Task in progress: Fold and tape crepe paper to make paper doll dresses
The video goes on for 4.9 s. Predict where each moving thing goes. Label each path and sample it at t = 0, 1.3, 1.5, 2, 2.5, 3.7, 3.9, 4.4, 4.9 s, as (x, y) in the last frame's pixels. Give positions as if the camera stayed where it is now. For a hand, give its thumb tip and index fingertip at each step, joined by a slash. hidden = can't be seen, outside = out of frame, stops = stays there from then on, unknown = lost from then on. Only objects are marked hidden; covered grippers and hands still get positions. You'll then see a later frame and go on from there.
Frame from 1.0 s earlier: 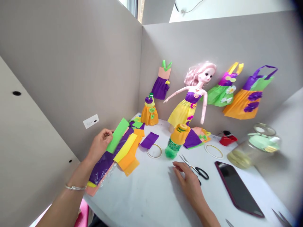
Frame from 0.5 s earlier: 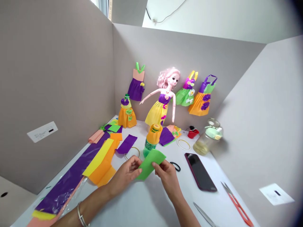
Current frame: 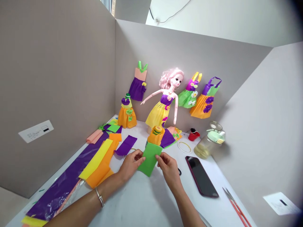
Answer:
green crepe paper sheet: (150, 159) (152, 159) (154, 153) (153, 152) (147, 167) (150, 181) (150, 182) stops
orange crepe paper sheet: (103, 168) (103, 168) (103, 168) (103, 168) (103, 168) (103, 168) (98, 170) (89, 147) (103, 154)
yellow crepe paper strip: (96, 160) (96, 160) (96, 160) (96, 160) (96, 160) (96, 160) (102, 145) hidden hidden
right hand: (156, 155)/(156, 161) (158, 158)/(158, 160) (158, 152)/(158, 154) (158, 150)/(159, 153) (151, 166)/(150, 164) (147, 171)/(147, 173) stops

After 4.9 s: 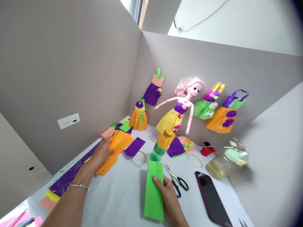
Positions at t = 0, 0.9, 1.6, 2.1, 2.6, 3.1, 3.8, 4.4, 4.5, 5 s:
green crepe paper sheet: (154, 190) (152, 192) (120, 150) stops
orange crepe paper sheet: (114, 150) (99, 154) stops
purple and peach paper dress with green flowers: (177, 146) (177, 146) (177, 146) (178, 148) (190, 153) (167, 180) (152, 204) (150, 203) (155, 204) (155, 193)
orange, purple and green paper dress with yellow straps: (189, 144) (189, 144) hidden hidden (181, 143) (175, 161) (166, 171) (178, 170) (178, 170) (181, 171)
left hand: (112, 149)/(113, 138) (137, 158)/(137, 158) (114, 137)/(110, 129) (122, 143)/(121, 137) (131, 151)/(130, 146) (158, 198)/(168, 177) (144, 196)/(154, 204) (150, 194)/(150, 196) (151, 195)/(150, 196) (154, 196)/(158, 188)

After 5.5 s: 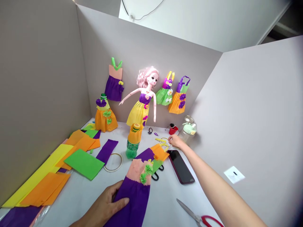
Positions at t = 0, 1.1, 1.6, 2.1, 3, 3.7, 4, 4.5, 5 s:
purple and peach paper dress with green flowers: (133, 194) (116, 187) stops
orange, purple and green paper dress with yellow straps: (155, 156) (183, 156) (169, 208) (150, 204) (151, 203) (156, 208) (155, 207) (152, 204) (152, 204)
left hand: (130, 199)/(136, 185) (128, 172)/(128, 161) (158, 195)/(160, 165) (144, 183)/(147, 171) (155, 188)/(153, 176) (160, 198)/(160, 188) (159, 196)/(159, 189) (152, 183)/(152, 182) (154, 187)/(151, 187)
right hand: (166, 142)/(167, 139) (193, 131)/(193, 130) (173, 154)/(173, 150) (163, 164)/(155, 166) (162, 164)/(154, 166) (166, 157)/(159, 158) (155, 161)/(152, 163) (157, 165)/(157, 166) (157, 165)/(158, 167)

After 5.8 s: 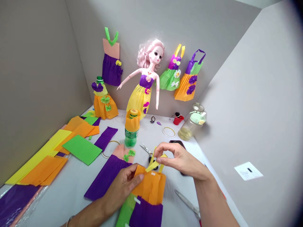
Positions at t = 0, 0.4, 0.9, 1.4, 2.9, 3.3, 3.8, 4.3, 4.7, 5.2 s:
orange, purple and green paper dress with yellow straps: (145, 201) (145, 201) (144, 204) (140, 204) (132, 205) (131, 201) (134, 202) stops
left hand: (147, 175)/(146, 179) (148, 176)/(147, 178) (149, 177)/(144, 180) (142, 174)/(136, 179) (142, 171)/(135, 174) (138, 164)/(136, 164) (139, 166)/(139, 161) (140, 166)/(140, 161) (139, 166)/(138, 165) (140, 167)/(140, 163)
right hand: (157, 160)/(155, 159) (154, 162)/(152, 162) (153, 165)/(151, 165) (156, 151)/(157, 166) (155, 163)/(154, 162) (155, 175)/(154, 171) (154, 173)/(157, 175) (152, 172)/(153, 172) (150, 173)/(154, 176) (151, 167)/(154, 171)

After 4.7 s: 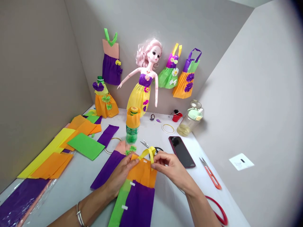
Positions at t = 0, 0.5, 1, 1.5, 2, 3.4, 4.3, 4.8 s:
right hand: (150, 164)/(155, 167) (151, 159)/(154, 163) (152, 157)/(155, 160) (153, 162)/(155, 161) (151, 162)/(152, 163) (148, 158)/(152, 157) (149, 159)/(149, 149) (150, 160)/(149, 149)

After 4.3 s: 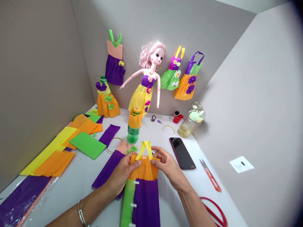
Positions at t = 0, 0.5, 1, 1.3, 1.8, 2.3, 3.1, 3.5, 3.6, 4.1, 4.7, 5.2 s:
orange, purple and green paper dress with yellow straps: (143, 189) (143, 189) (143, 188) (143, 188) (144, 189) (142, 190) (142, 190) (141, 190) (141, 190) (140, 189) (141, 193) (154, 186)
left hand: (144, 160)/(141, 158) (142, 156)/(142, 157) (143, 157)/(142, 157) (142, 159)/(138, 161) (144, 160)/(141, 161) (144, 161)/(142, 161) (146, 162)/(143, 160) (146, 163)/(142, 158) (146, 164)/(141, 158) (144, 161)/(143, 160) (138, 157)/(140, 161) (153, 173)/(150, 158)
right hand: (151, 159)/(150, 150) (152, 160)/(150, 150) (152, 160)/(151, 149) (152, 161)/(151, 153) (155, 161)/(155, 157) (153, 165)/(156, 163) (153, 166)/(155, 166) (155, 168)/(156, 168) (156, 167)/(156, 168) (156, 167)/(159, 169) (153, 170)/(157, 171) (161, 153)/(164, 156)

